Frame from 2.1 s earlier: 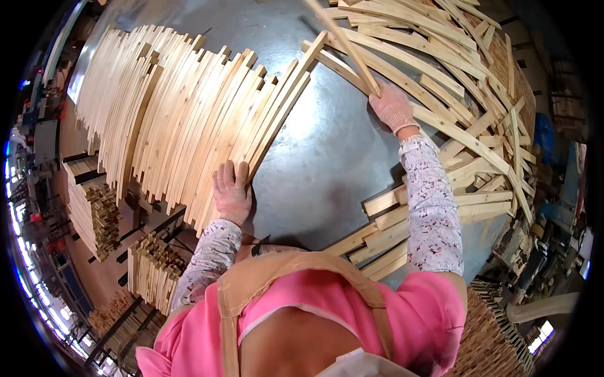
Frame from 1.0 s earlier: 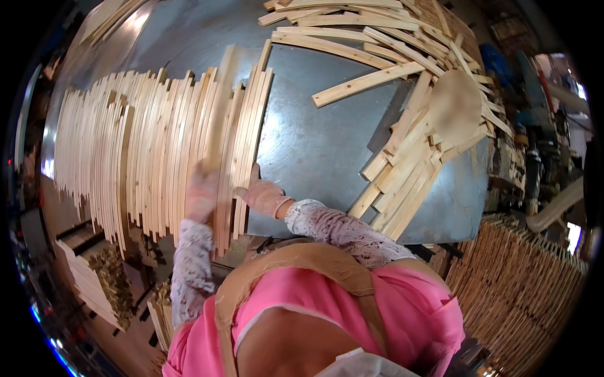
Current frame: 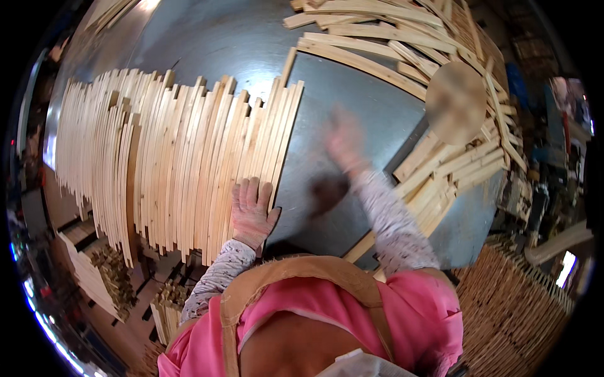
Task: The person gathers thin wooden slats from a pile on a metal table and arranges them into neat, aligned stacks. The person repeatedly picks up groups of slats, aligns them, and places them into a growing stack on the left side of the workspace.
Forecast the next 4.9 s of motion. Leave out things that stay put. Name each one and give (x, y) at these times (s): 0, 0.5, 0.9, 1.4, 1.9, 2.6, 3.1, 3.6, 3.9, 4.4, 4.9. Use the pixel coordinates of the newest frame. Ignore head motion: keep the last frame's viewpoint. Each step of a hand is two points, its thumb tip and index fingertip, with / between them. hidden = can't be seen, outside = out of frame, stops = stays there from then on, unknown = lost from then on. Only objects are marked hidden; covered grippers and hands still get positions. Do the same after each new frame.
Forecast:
pale wooden slat: (363, 65) (319, 148) (291, 157) (286, 172) hidden hidden hidden hidden hidden hidden hidden
pale wooden slat: (272, 118) (272, 118) (272, 118) (277, 137) (340, 141) (379, 279) (373, 258) hidden hidden hidden hidden
long wooden slat: hidden hidden hidden hidden hidden (396, 213) (396, 213) (365, 140) (338, 148) (265, 180) (167, 219)
pair of wooden slats: hidden hidden hidden hidden hidden (389, 133) (389, 133) (389, 133) (348, 126) (337, 82) (291, 178)
left hand: (277, 210)/(268, 183) (284, 211)/(270, 183) (267, 220)/(250, 195) (256, 212)/(246, 195) (304, 216)/(303, 189) (295, 185)/(288, 161) (325, 174)/(311, 152) (298, 143)/(291, 129) (290, 140)/(286, 121) (269, 176)/(262, 154) (198, 201)/(189, 185)
right hand: (327, 126)/(335, 110) (317, 136)/(328, 124) (284, 82)/(292, 69) (291, 50)/(300, 42) (314, 176)/(310, 156) (389, 277)/(388, 275) (391, 269)/(389, 268) (413, 249)/(424, 239) (382, 201)/(392, 183) (356, 141)/(369, 119) (272, 223)/(289, 199)

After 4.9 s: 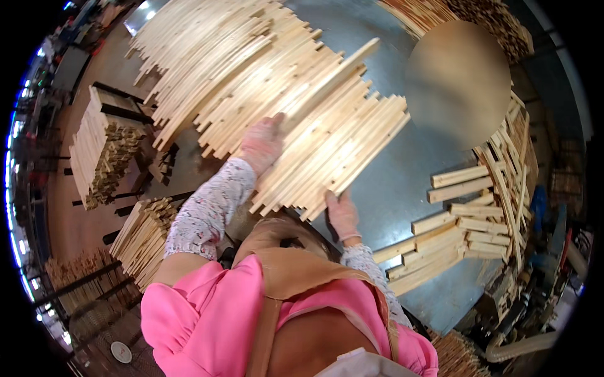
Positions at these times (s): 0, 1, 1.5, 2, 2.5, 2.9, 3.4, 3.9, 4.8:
long wooden slat: (307, 102) (193, 76) hidden hidden hidden hidden hidden hidden hidden
wide bundle of long wooden slats: (203, 75) (203, 75) (203, 75) (214, 67) (208, 71) (219, 12) outside (77, 155) (90, 152)
left hand: (280, 134)/(279, 118) (210, 106)/(201, 90) (214, 96)/(205, 78) (212, 37)/(207, 27) (202, 45)/(200, 32) outside (166, 36)/(158, 16) (75, 166)/(70, 163) (97, 142)/(88, 137)
right hand: (327, 192)/(346, 183) (359, 155)/(365, 148) (363, 154)/(368, 151) (234, 73)/(261, 71) (225, 65)/(263, 66) outside (220, 10)/outside (85, 147)/(91, 123) (116, 126)/(119, 113)

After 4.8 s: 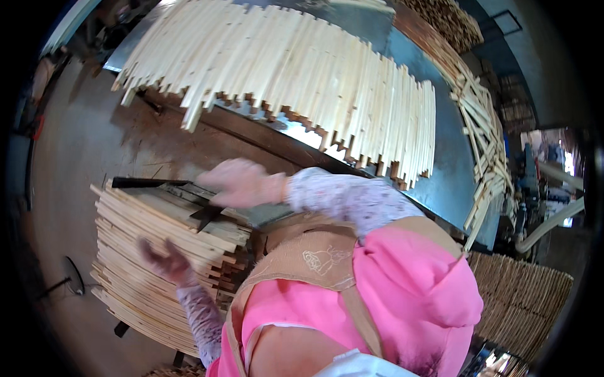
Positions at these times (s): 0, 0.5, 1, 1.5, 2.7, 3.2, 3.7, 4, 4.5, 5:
wide bundle of short wooden slats: (382, 113) (388, 125) (411, 116) (408, 117) (398, 141) (401, 136) stops
pinkish wooden slat: hidden hidden hidden hidden hidden (418, 150) (420, 139) (425, 138) (411, 117) (333, 199)
pale wooden slat: hidden hidden hidden hidden hidden (380, 132) (380, 132) (376, 135) (417, 80) (305, 273)
left hand: (168, 240)/(144, 240) (346, 171)/(327, 158) (374, 136)/(356, 121) (377, 112)/(349, 104) (341, 122)/(350, 107) (367, 125)/(358, 105) (398, 91)/(395, 83) (398, 84)/(394, 79) (421, 13)/(410, 7) (298, 289)/(281, 286)
right hand: (219, 200)/(209, 179) (429, 138)/(433, 142) (431, 120)/(431, 120) (430, 114)/(430, 105) (428, 172)/(430, 163) (432, 133)/(434, 129) (430, 99)/(427, 94) (426, 137)/(420, 135) (415, 122)/(406, 119) (385, 205)/(362, 211)

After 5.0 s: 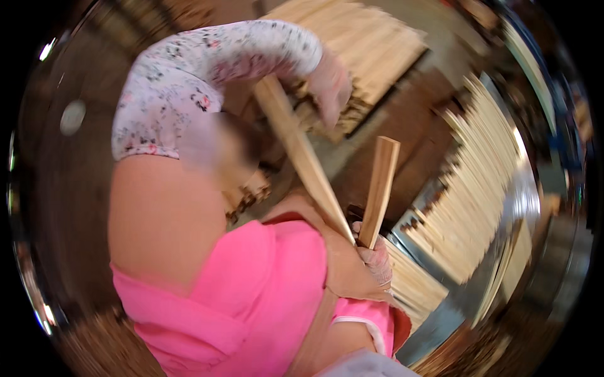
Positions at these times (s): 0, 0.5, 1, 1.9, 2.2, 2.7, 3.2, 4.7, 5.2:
wide bundle of short wooden slats: (411, 287) (411, 287) (411, 287) (411, 287) (410, 284) (397, 285) (458, 246) (448, 238) (448, 238)
pinkish wooden slat: (376, 203) (380, 103) (416, 156) (400, 357) stops
pale wooden slat: (302, 156) (207, 147) hidden hidden hidden hidden hidden hidden hidden
long wooden slat: hidden hidden hidden hidden hidden hidden hidden (489, 95) (533, 127)
left hand: (331, 125)/(333, 116) (211, 156)/(206, 161) (326, 157)/(328, 127) (413, 100)/(415, 93) (410, 239)/(426, 230) (409, 252)/(424, 238) (473, 212)/(482, 202) (471, 71)/(470, 71) (543, 151)/(550, 150)
right hand: (356, 252)/(354, 229) (374, 103)/(371, 101) (422, 142)/(420, 140) (354, 334)/(346, 337) (368, 321)/(361, 325) (370, 315)/(369, 319) (435, 291)/(437, 300) (486, 147)/(484, 163) (526, 140)/(539, 163)

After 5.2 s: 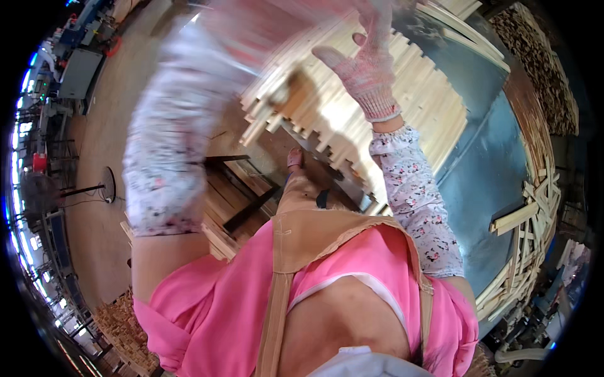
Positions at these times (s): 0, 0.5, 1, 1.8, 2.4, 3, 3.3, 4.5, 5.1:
long wooden slat: (307, 75) (483, 213) (474, 282) (434, 310) hidden hidden hidden hidden hidden
pair of wooden slats: hidden hidden (514, 205) (514, 205) (517, 189) (481, 204) (469, 195) (398, 122) (401, 133)
pale wooden slat: hidden (515, 241) (515, 241) (515, 241) (515, 241) (492, 222) (475, 199) (451, 169) (461, 166)
knotty wooden slat: hidden hidden hidden hidden hidden (507, 169) (507, 169) (504, 170) (447, 177)
left hand: (378, 49)/(369, 3) (416, 203)/(415, 181) (438, 287)/(451, 280) (457, 291)/(466, 284) (490, 201)/(498, 178) (461, 222)/(461, 225) (456, 211)/(450, 205) (374, 179)/(371, 156) (435, 212)/(432, 201)
right hand: (323, 43)/(371, 3) (502, 223)/(497, 196) (460, 277)/(456, 277) (433, 310)/(434, 307) (498, 281)/(507, 278) (487, 236)/(482, 231) (476, 206)/(470, 202) (505, 174)/(506, 162) (456, 187)/(466, 173)

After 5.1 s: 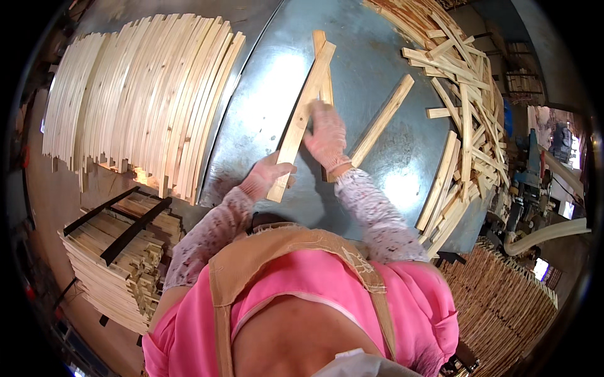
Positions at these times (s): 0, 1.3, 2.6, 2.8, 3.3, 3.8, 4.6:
pale wooden slat: (326, 99) (294, 132) (326, 120) (344, 122) (328, 120) (310, 119) (325, 120)
knotty wooden slat: (301, 121) (304, 120) (349, 102) (366, 104) (349, 102) (338, 104) (347, 111)
pale wooden slat: (380, 123) (365, 139) (424, 130) (411, 124) (477, 98) hidden hidden
pale wooden slat: hidden hidden hidden (456, 124) (456, 124) (445, 118) (380, 108)
long wooden slat: hidden hidden (499, 139) (499, 139) (499, 139) (499, 139) (466, 127)
left hand: (290, 170)/(291, 157) (290, 186)/(279, 161) (336, 168)/(332, 150) (355, 165)/(352, 149) (338, 164)/(336, 151) (323, 151)/(319, 150) (322, 172)/(324, 155)
right hand: (309, 127)/(313, 105) (373, 157)/(366, 148) (424, 163)/(422, 159) (409, 160)/(408, 154) (467, 112)/(466, 110) (415, 138)/(417, 124) (454, 140)/(458, 130)

